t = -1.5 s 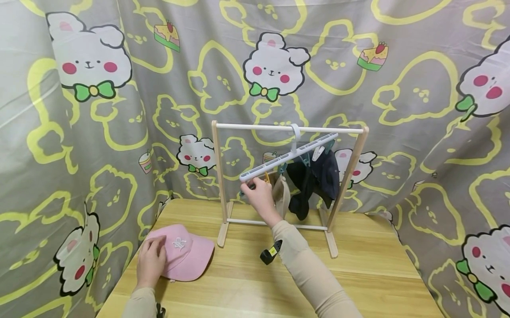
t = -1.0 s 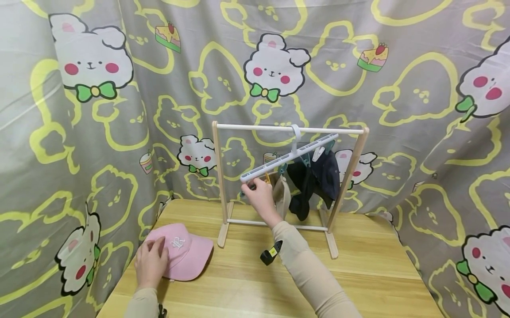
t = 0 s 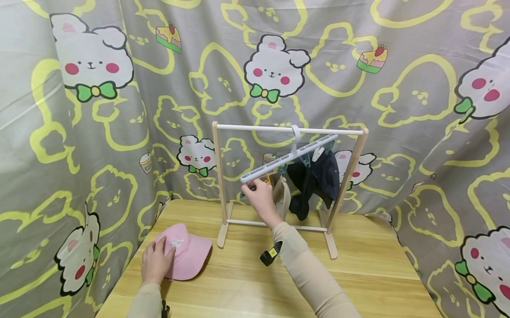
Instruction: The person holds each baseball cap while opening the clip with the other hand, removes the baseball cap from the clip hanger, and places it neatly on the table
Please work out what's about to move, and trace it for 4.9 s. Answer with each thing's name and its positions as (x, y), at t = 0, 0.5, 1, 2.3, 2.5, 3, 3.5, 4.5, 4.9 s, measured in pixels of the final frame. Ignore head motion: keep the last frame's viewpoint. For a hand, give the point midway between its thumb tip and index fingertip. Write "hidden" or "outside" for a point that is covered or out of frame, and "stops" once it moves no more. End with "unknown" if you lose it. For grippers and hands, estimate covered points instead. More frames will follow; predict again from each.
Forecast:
pale blue clip hanger: (291, 157) (292, 157) (290, 157) (289, 158) (289, 158) (288, 158) (289, 158) (280, 155) (280, 155)
left hand: (166, 246) (167, 246) (165, 242) (181, 223) (184, 221) (189, 220) (196, 217) (213, 216) (221, 214)
right hand: (245, 189) (245, 189) (244, 186) (241, 186) (240, 185) (239, 186) (239, 187) (249, 186) (255, 183)

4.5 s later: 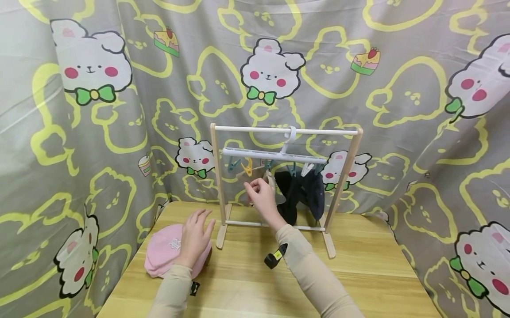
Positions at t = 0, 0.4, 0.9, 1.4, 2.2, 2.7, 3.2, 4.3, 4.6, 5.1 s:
left hand: (212, 217) (219, 214) (229, 212) (243, 211) (261, 210) (270, 210) (273, 210) (268, 204) stops
right hand: (246, 187) (252, 183) (261, 178) (272, 173) (280, 169) (281, 166) (278, 166) (271, 164) stops

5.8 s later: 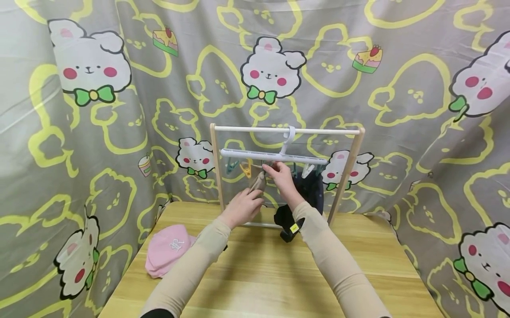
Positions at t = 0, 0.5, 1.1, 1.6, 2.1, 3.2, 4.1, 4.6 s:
beige baseball cap: (257, 193) (255, 194) (254, 198) (253, 199) (253, 199) (252, 201) stops

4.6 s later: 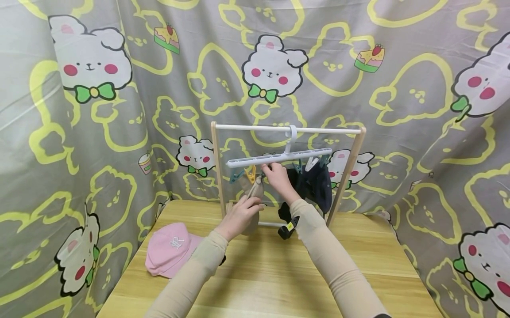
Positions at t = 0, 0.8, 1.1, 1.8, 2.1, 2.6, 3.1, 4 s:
beige baseball cap: (252, 202) (252, 204) (252, 204) (251, 205) (251, 206) (248, 213) (248, 213) (244, 221)
left hand: (260, 210) (261, 211) (260, 212) (259, 213) (259, 214) (255, 215) (253, 215) (248, 219)

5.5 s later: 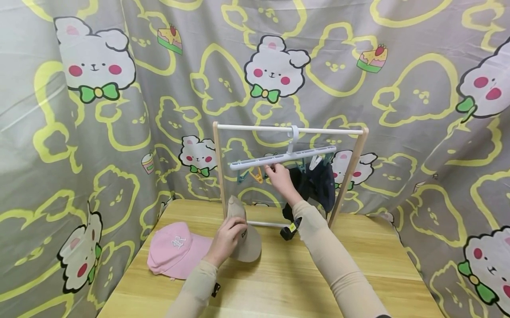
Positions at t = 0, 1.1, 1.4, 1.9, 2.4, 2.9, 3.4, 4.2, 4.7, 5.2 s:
beige baseball cap: (241, 234) (236, 241) (235, 242) (233, 244) (229, 246) (226, 248) (225, 248) stops
left hand: (244, 230) (238, 237) (236, 237) (231, 240) (226, 244) (222, 247) (220, 249) (214, 252) (212, 253) (209, 255)

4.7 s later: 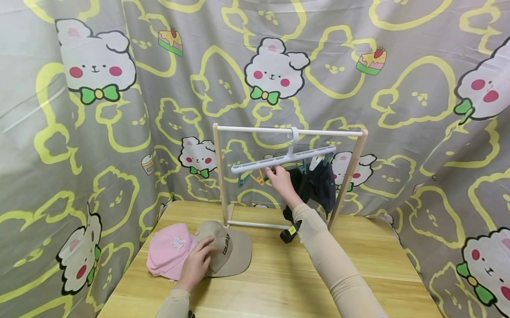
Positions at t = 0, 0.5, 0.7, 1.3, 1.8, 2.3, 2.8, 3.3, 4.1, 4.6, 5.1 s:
left hand: (212, 254) (209, 257) (208, 258) (208, 260) (208, 260) (206, 260) (201, 261) (200, 260) (203, 254) (209, 250) (221, 238)

